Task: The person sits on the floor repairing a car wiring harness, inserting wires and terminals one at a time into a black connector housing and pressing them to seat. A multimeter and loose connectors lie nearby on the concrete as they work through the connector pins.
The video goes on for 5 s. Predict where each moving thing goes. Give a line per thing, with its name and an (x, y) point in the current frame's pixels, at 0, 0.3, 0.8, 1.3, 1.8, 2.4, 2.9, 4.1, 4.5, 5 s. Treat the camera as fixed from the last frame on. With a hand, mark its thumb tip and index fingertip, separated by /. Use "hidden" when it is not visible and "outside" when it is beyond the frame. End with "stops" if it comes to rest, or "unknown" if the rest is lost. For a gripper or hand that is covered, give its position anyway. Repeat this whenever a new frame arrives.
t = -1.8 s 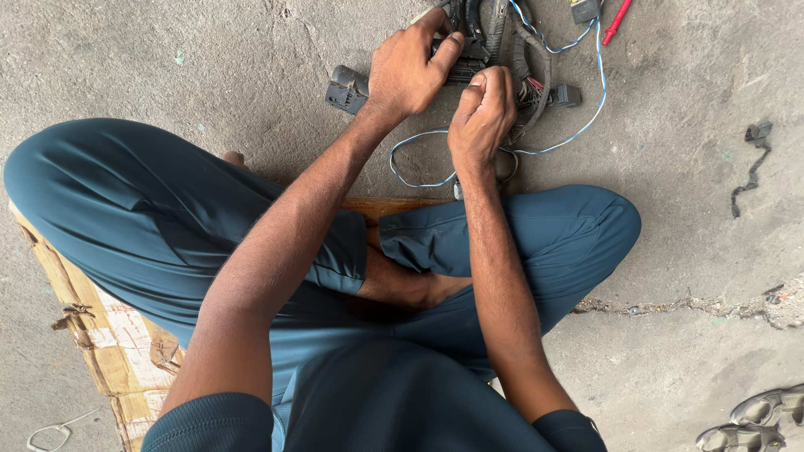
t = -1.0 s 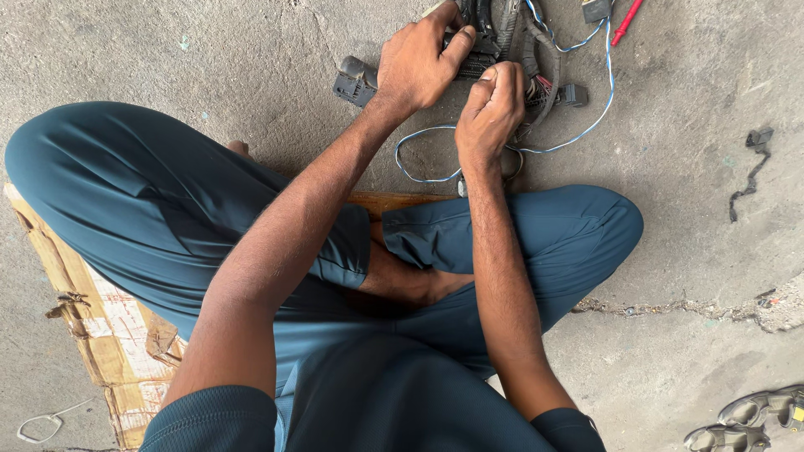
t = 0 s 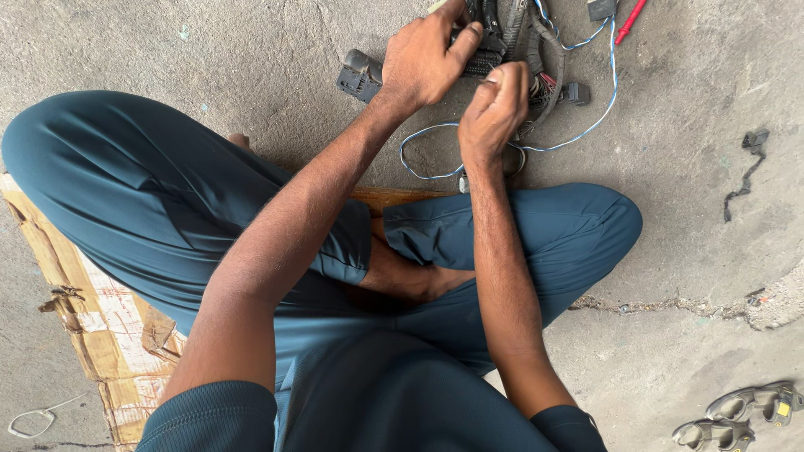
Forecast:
right hand: (497, 66)/(493, 76) (495, 65)/(491, 74) (485, 56)/(490, 64) (496, 56)/(484, 74) (490, 62)/(489, 66) (481, 72)/(489, 64) stops

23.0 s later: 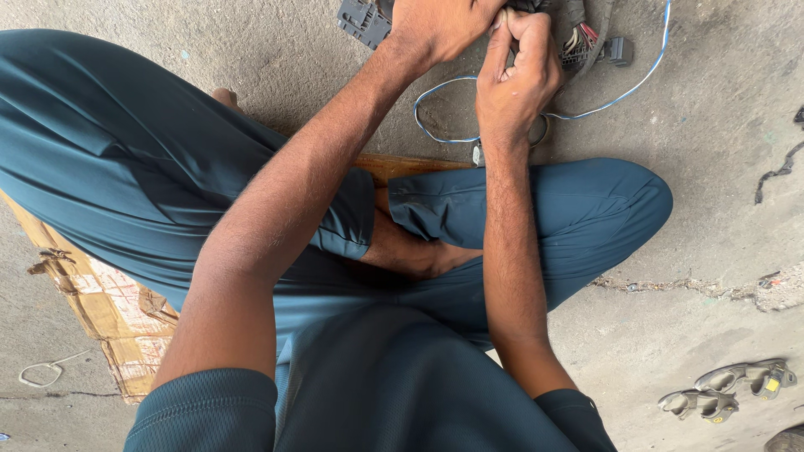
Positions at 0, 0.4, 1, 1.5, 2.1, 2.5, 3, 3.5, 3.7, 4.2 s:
black harness connector housing: hidden hidden outside outside (486, 5) (486, 9) stops
blue and white wire: (590, 112) (598, 109) (607, 107) (605, 106) (609, 95) (607, 98) stops
right hand: (501, 18)/(508, 31) (500, 16)/(509, 23) (506, 12)/(502, 19) (500, 19)/(497, 13) (489, 19)/(504, 22) (492, 29)/(505, 35) (492, 28)/(504, 33) (491, 19)/(500, 31) (490, 22)/(500, 32) (491, 32)/(500, 38)

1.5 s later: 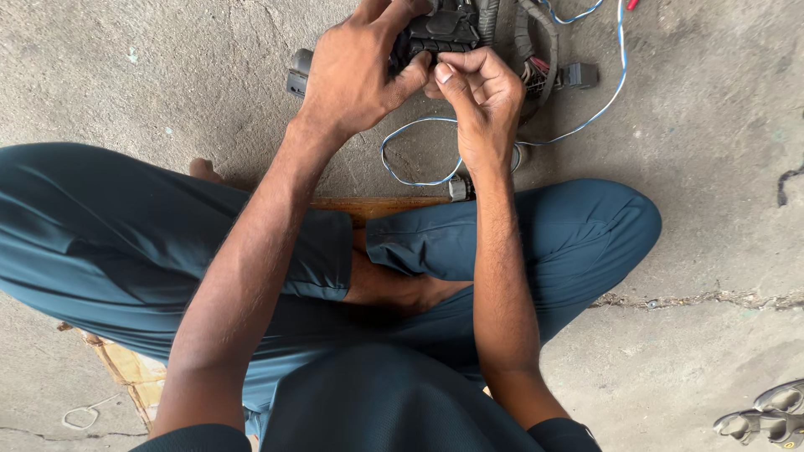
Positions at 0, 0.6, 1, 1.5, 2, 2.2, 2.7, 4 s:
black harness connector housing: (440, 33) (436, 52) (437, 55) (437, 55) (439, 55) stops
left hand: (424, 63)/(415, 11) (419, 69)/(403, 44) (420, 68)/(404, 43) (420, 68)/(401, 52) (421, 68)/(401, 60) (425, 68)/(403, 57) (428, 66)/(408, 49) (421, 65)/(409, 42)
right hand: (444, 67)/(442, 62) (432, 70)/(444, 73) (437, 78)/(450, 83) (438, 76)/(449, 80) (435, 69)/(443, 80) (436, 71)/(445, 80) (439, 79)/(446, 85) (441, 81)/(449, 86)

